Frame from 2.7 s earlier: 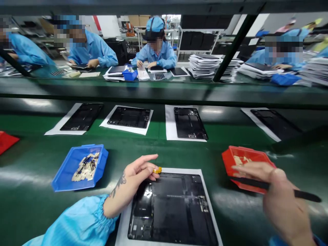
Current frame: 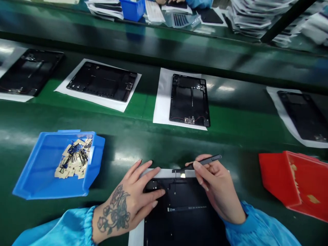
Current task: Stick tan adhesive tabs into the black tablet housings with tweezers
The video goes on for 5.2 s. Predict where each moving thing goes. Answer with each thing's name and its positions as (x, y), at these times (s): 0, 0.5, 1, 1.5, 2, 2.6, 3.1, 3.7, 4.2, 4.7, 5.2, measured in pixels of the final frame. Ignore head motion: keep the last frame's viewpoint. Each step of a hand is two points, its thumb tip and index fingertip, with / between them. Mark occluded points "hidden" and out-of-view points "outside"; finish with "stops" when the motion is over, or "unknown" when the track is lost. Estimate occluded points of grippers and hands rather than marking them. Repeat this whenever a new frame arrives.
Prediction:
black tweezers: (200, 163) (188, 177) (187, 177) (185, 176) (185, 177) (185, 178) (186, 180) (186, 179) (193, 187) (192, 178) (191, 177)
white paper sheet: (136, 234) (139, 178) (140, 173) stops
small tan-backed adhesive tab: (179, 174) (165, 191) (163, 186) (163, 186) (163, 185) stops
left hand: (151, 198)/(165, 192) (153, 209)/(166, 204) (155, 203)/(165, 198) (155, 202)/(164, 196) (155, 202)/(162, 195) (154, 199)/(161, 183) (155, 197)/(161, 183) (155, 197)/(161, 182) (155, 197)/(162, 182) (158, 203)/(160, 184) (158, 201)/(161, 183)
right hand: (195, 160)/(197, 159) (181, 177)/(183, 176) (177, 178)/(180, 175) (177, 178)/(178, 176) (176, 178)/(178, 176) (176, 179)/(178, 176) (176, 181)/(178, 177) (178, 180)/(180, 178) (180, 187)/(185, 183) (181, 179)/(185, 178) (181, 177)/(184, 175)

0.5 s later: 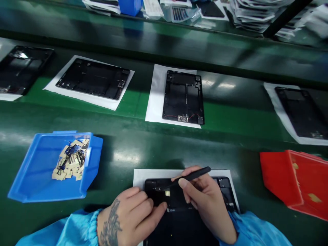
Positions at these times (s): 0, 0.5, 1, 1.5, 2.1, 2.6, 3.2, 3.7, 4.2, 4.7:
black tweezers: (189, 178) (187, 177) (185, 176) (185, 177) (185, 178) (186, 181) (186, 180) (193, 187) (192, 178) (192, 177)
small tan-backed adhesive tab: (165, 192) (162, 186) (163, 186) (163, 186) stops
left hand: (153, 210)/(166, 205) (155, 203)/(165, 198) (154, 202)/(163, 197) (155, 203)/(162, 195) (153, 199)/(161, 183) (155, 197)/(161, 183) (154, 197)/(161, 182) (155, 197)/(161, 182) (158, 203)/(160, 184) (158, 202)/(161, 183)
right hand: (181, 178)/(183, 176) (177, 178)/(180, 175) (176, 178)/(178, 176) (176, 179)/(178, 176) (176, 179)/(178, 176) (176, 181)/(177, 177) (178, 180)/(180, 178) (180, 187)/(185, 184) (181, 179)/(185, 178) (181, 177)/(184, 176)

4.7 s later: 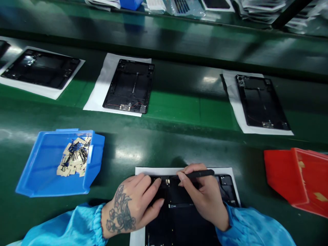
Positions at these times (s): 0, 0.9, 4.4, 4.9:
black tweezers: (193, 175) (213, 181) hidden (245, 174)
black tablet housing: (261, 102) (261, 102) outside (243, 236)
white paper sheet: (235, 100) (235, 100) (291, 21) (158, 232)
right hand: (182, 175)/(185, 173) (200, 180)/(194, 173) unknown

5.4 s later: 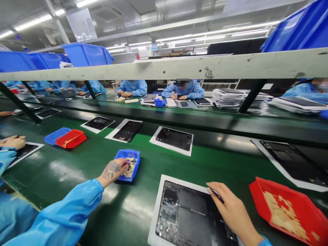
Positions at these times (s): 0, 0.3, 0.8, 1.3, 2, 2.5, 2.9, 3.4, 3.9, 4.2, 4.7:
black tweezers: (215, 194) (225, 205) (228, 208) (217, 220) (226, 216) (234, 212) (236, 213) (258, 222) outside outside outside
black tablet housing: (195, 219) (191, 221) (188, 224) (192, 232) stops
white paper sheet: (155, 213) (154, 210) (154, 207) (162, 183) stops
small tan-backed adhesive tab: hidden hidden hidden (205, 217) (209, 211) (216, 212) (219, 209) (235, 218) (291, 236) (310, 232) (306, 231)
left hand: (128, 165)/(128, 165) (132, 162)/(130, 162) (127, 158)/(123, 162) (195, 210)/(205, 210) (201, 208)/(212, 205) (127, 162)/(127, 158) (154, 173)/(154, 174) (236, 214)/(227, 217) (297, 234)/(286, 233) (320, 236)/(301, 227) (299, 221)/(286, 221)
right hand: (211, 192)/(207, 187) (219, 202)/(215, 199) (222, 203)/(216, 201) (208, 214)/(204, 224) (212, 214)/(212, 218) (219, 205)/(217, 213) (219, 205)/(221, 213) (239, 215)/(236, 214) (298, 232)/(299, 244) (315, 235)/(312, 243) (324, 235)/(322, 245)

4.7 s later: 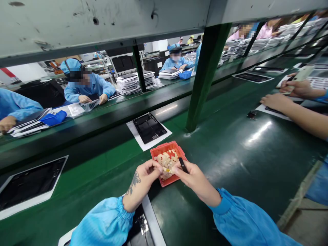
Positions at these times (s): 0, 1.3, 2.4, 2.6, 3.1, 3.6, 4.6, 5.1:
black tweezers: (183, 165) (181, 170) (115, 207) outside outside (99, 218) (96, 200) (98, 201)
small tan-backed adhesive tab: (168, 170) (167, 173) (79, 232) (66, 234) (65, 235) (86, 230) (84, 223) (85, 225)
left hand: (163, 167)/(161, 171) (166, 171)/(168, 175) (71, 229)/(87, 216) (58, 233)/(76, 217) (58, 235)/(76, 218) outside/(68, 215) (72, 244)/(79, 233) outside/(84, 231)
right hand: (172, 166)/(175, 173) (170, 171)/(172, 178) (108, 202)/(109, 208) outside outside (94, 216)/(98, 207) (89, 200)/(100, 195) (91, 202)/(102, 197)

